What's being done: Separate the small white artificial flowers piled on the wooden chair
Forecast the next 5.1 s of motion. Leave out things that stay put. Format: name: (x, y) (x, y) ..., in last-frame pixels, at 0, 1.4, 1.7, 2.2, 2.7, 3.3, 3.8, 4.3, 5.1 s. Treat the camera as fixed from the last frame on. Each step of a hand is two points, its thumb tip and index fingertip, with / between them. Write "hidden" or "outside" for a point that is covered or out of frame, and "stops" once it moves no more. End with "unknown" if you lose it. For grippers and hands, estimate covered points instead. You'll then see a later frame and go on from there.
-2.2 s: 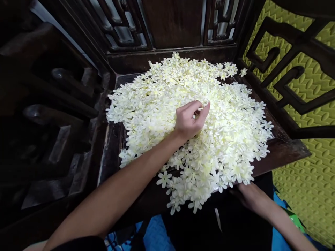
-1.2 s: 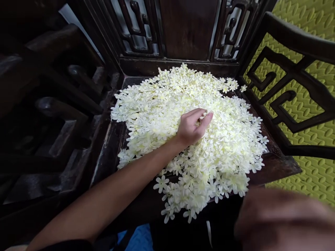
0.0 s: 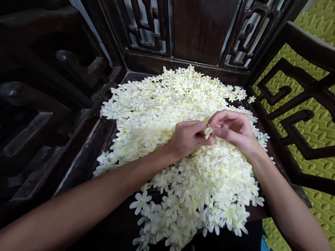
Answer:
small white artificial flower: (208, 131) (208, 115) (208, 118) (209, 117) (210, 118) (208, 119) (207, 118) (207, 118) (210, 118)
left hand: (220, 141)/(196, 140) (206, 117)/(204, 114) (206, 117)/(204, 116) (207, 117)/(205, 116) (207, 117)/(204, 113) (205, 117)/(205, 121) (206, 116)/(203, 122) (206, 116)/(201, 124) (209, 120)/(210, 120)
right hand: (213, 134)/(211, 127) (214, 121)/(215, 116) (214, 121)/(216, 116) (214, 122)/(216, 116) (212, 123)/(216, 117) (212, 123)/(214, 119) (212, 122)/(214, 117) (211, 124)/(214, 118) (211, 125)/(214, 117)

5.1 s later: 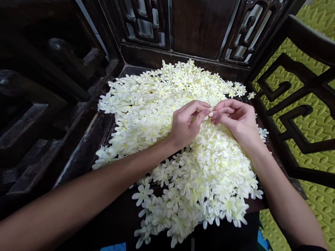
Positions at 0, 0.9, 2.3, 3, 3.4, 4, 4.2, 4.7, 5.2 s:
left hand: (210, 113)/(210, 114) (206, 107)/(203, 112) (208, 111)/(209, 111) (212, 116)/(217, 111) (211, 115)/(212, 110) (211, 115)/(214, 110) (209, 115)/(214, 111) (207, 114)/(210, 112) (210, 111)/(206, 115)
right hand: (212, 119)/(215, 111) (224, 111)/(226, 105) (215, 112)/(219, 106) (213, 118)/(219, 109) (213, 115)/(219, 108) (214, 115)/(219, 111) (211, 117)/(217, 111) (222, 110)/(226, 105) (215, 115)/(219, 108)

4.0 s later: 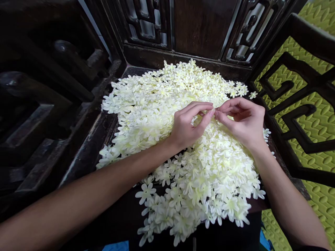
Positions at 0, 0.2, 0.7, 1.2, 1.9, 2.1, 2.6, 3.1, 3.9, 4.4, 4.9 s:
left hand: (212, 115)/(216, 110) (211, 115)/(216, 110) (209, 114)/(211, 112) (212, 110)/(208, 114) (208, 111)/(208, 109) (213, 114)/(213, 108) (209, 112)/(210, 111) (214, 114)/(213, 109) (210, 112)/(210, 112) (206, 109)/(206, 112) (208, 110)/(212, 106)
right hand: (216, 115)/(221, 110) (213, 117)/(219, 111) (224, 109)/(228, 105) (217, 115)/(221, 107) (216, 114)/(221, 106) (216, 114)/(221, 107) (213, 117)/(219, 109) (213, 117)/(219, 109) (212, 118)/(217, 110) (216, 114)/(222, 107) (218, 110)/(221, 102)

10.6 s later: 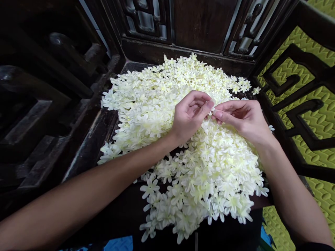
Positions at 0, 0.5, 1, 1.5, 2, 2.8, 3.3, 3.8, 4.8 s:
small white artificial flower: (212, 110) (212, 110) (213, 111) (212, 108) (212, 108) (204, 107) (212, 106) (215, 108) (211, 107)
left hand: (214, 104)/(212, 102) (214, 104)/(207, 101) (220, 110)/(212, 111) (211, 101)/(207, 109) (210, 100)/(207, 108) (203, 97)/(203, 102) (208, 106)/(206, 104) (211, 106)/(209, 106) (214, 110)/(210, 104)
right hand: (213, 117)/(212, 112) (214, 117)/(214, 115) (214, 117)/(214, 113) (218, 114)/(217, 114) (214, 112)/(214, 114) (212, 130)/(211, 132) (214, 113)/(211, 112) (218, 114)/(213, 115) (217, 117)/(216, 116)

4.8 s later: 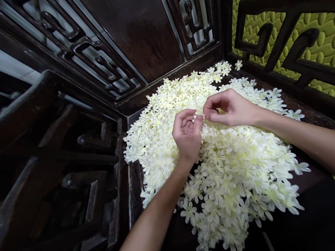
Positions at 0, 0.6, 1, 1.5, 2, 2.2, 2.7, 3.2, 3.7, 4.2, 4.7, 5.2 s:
left hand: (202, 116)/(196, 113) (196, 114)/(199, 111) (196, 113)/(198, 111) (199, 114)/(198, 112) (200, 114)/(199, 112) (200, 114)/(199, 112) (205, 114)/(203, 119) (201, 115)/(203, 120) (200, 118)/(203, 121) (198, 114)/(202, 119) (198, 117)/(202, 120) (195, 116)/(197, 120)
right hand: (209, 120)/(206, 121) (203, 121)/(203, 122) (203, 123)/(201, 122) (203, 122)/(202, 119) (203, 121)/(202, 119) (203, 121)/(202, 117) (205, 118)/(205, 119) (205, 120)/(205, 121) (206, 118)/(205, 120) (206, 112)/(204, 113) (208, 113)/(207, 115) (201, 127)/(201, 123)

